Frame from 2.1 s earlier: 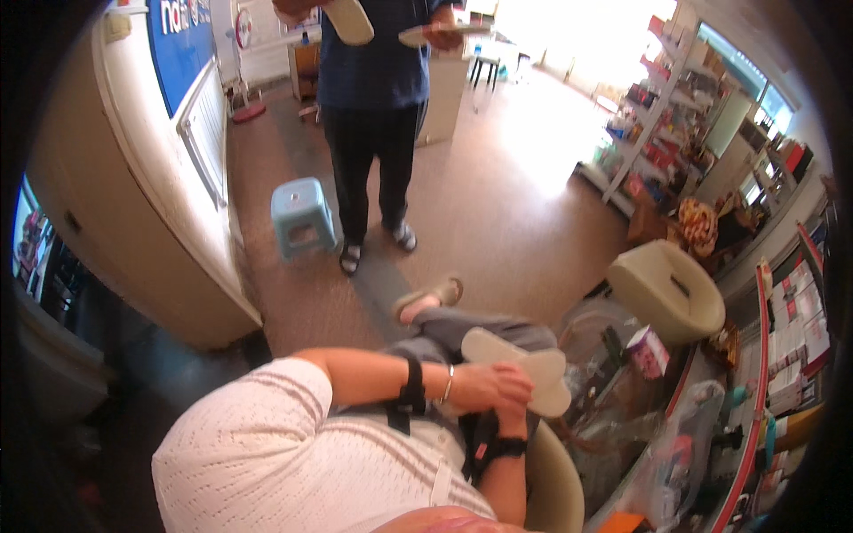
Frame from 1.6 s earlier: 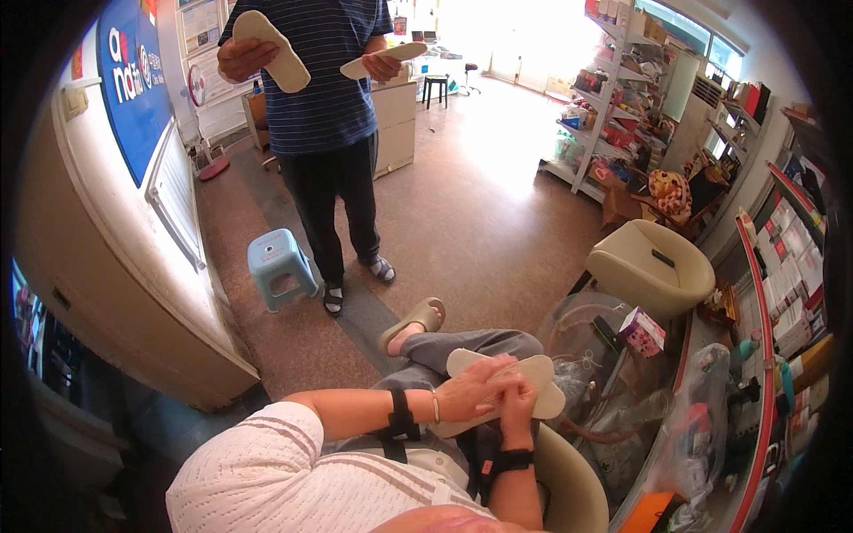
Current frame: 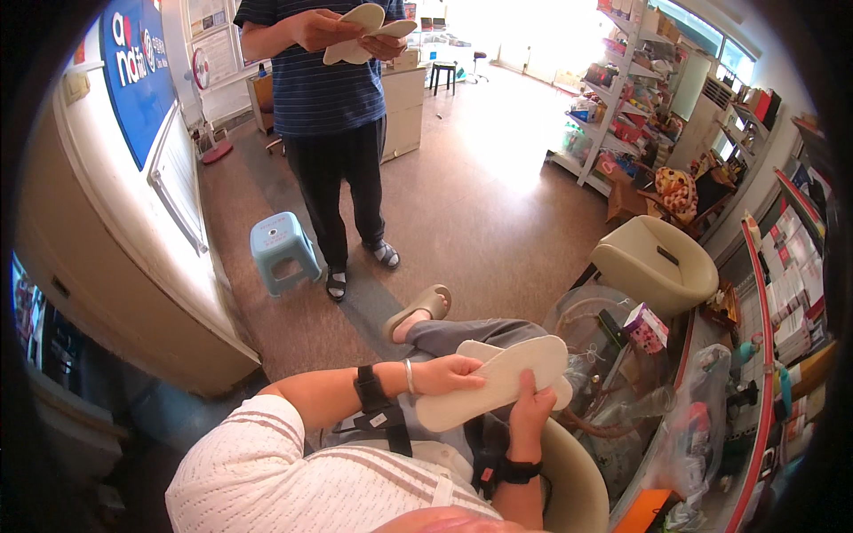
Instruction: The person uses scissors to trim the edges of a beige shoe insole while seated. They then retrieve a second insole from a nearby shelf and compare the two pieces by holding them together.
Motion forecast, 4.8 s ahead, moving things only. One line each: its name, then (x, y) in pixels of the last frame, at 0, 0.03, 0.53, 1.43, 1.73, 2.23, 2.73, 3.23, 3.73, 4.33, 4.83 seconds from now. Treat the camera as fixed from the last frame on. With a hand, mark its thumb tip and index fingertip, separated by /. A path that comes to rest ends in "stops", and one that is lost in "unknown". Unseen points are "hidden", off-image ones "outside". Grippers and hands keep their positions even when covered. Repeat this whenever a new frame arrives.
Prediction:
beige shoe insole: (493, 382) (501, 382) (504, 373) (514, 384) (528, 398) (531, 390) (521, 387) (497, 398) (484, 396) (491, 396) (488, 387)
left hand: (482, 387)/(493, 387) (479, 392)/(491, 389) (450, 388)/(465, 376) (339, 370)/(344, 359) (289, 467)/(298, 459) (164, 391)/(174, 371) (467, 351)/(475, 347) (491, 375)/(492, 378) (484, 384)/(488, 389) (474, 347)/(470, 352) (241, 427)/(348, 455)
right hand: (531, 371)/(525, 369) (534, 371)/(530, 368) (539, 368)/(542, 359) (552, 374)/(558, 366) (561, 391)/(569, 380) (562, 369)/(568, 360) (562, 357)/(558, 351) (528, 381)/(519, 376) (518, 377)/(506, 377) (519, 385)/(518, 378) (505, 387)/(502, 380)

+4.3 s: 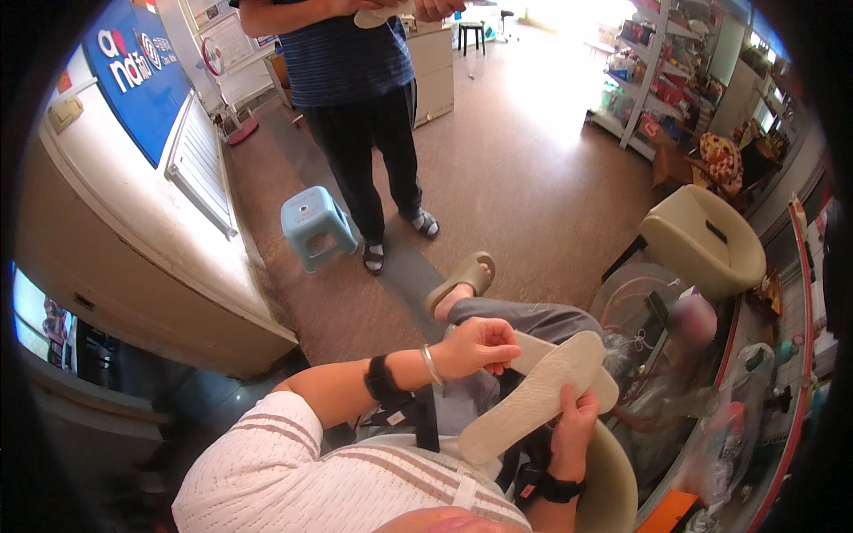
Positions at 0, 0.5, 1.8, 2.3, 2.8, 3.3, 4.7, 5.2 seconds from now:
beige shoe insole: (534, 397) (533, 384) (530, 387) (535, 402) (532, 405) (528, 410) (553, 404) (604, 373)
beige shoe insole: hidden hidden hidden hidden hidden hidden (483, 186) (575, 354)
beige shoe insole: hidden hidden hidden hidden hidden hidden (462, 223) (543, 370)
left hand: (520, 349)/(515, 354) outside outside (548, 361)/(559, 338) (521, 406)/(526, 407) (516, 415)/(523, 415) (438, 182)/(451, 170) (537, 378)/(551, 369)
right hand: (566, 385)/(564, 375) (551, 384)/(547, 375) (551, 388)/(548, 379) (577, 388)/(568, 375) (570, 390)/(562, 384) (563, 392)/(563, 383) (584, 399)/(610, 384) (588, 404)/(582, 395)

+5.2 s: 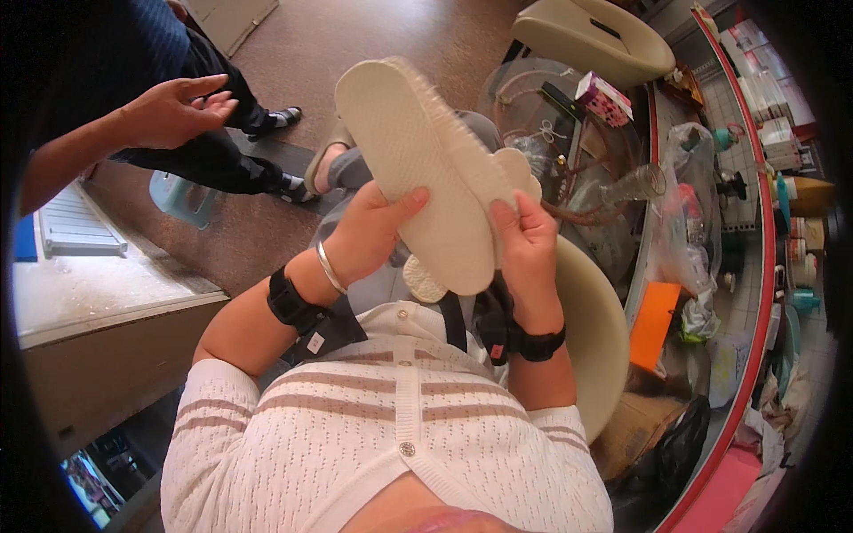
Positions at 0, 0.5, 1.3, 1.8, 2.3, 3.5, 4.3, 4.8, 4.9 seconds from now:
beige shoe insole: (456, 149) (520, 159) (446, 241) (441, 245) (434, 253) (459, 195) (388, 174) (379, 176) (380, 176)
beige shoe insole: (414, 177) (449, 288) (449, 288) (449, 288) (449, 288) (449, 288) (446, 240) (501, 234) (546, 228)
left hand: (421, 193)/(436, 177) (432, 210)/(423, 163) (422, 231)/(433, 236) (418, 239)/(427, 243) (417, 254)/(430, 247) (433, 229)/(445, 229) (379, 191)/(379, 165) (370, 197)/(369, 171) (373, 198)/(371, 172)
right hand: (500, 200)/(490, 193) (566, 214)/(567, 208) (529, 189)/(519, 201) (524, 186)/(507, 203) (524, 188)/(505, 204) (459, 211)/(457, 202) (455, 237)/(493, 195) (518, 230)/(516, 220) (558, 226)/(555, 221)

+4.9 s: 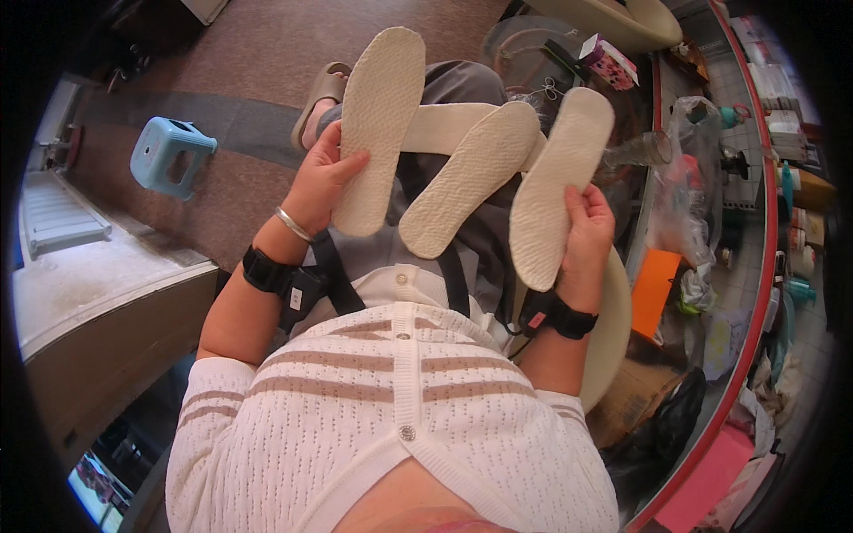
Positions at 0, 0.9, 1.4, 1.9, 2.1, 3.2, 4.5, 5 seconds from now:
beige shoe insole: (377, 129) (387, 139) (424, 136) (392, 142) (401, 157) (422, 103) stops
beige shoe insole: (560, 189) (596, 165) (539, 131) (439, 131) (459, 158) (504, 132) (501, 135) (507, 132)
left hand: (369, 152)/(367, 125) (379, 163)/(387, 133) (423, 160)/(433, 117) (414, 113)/(425, 90) (431, 113)/(445, 94) (398, 114)/(424, 78) (389, 126)/(425, 83) (391, 124)/(427, 81)
right hand: (567, 187)/(564, 181) (603, 184)/(608, 177) (540, 162)/(540, 147) (509, 195)/(513, 178) (496, 156)/(495, 126) (523, 148)/(536, 115) (526, 138)/(538, 106) (530, 135)/(543, 105)

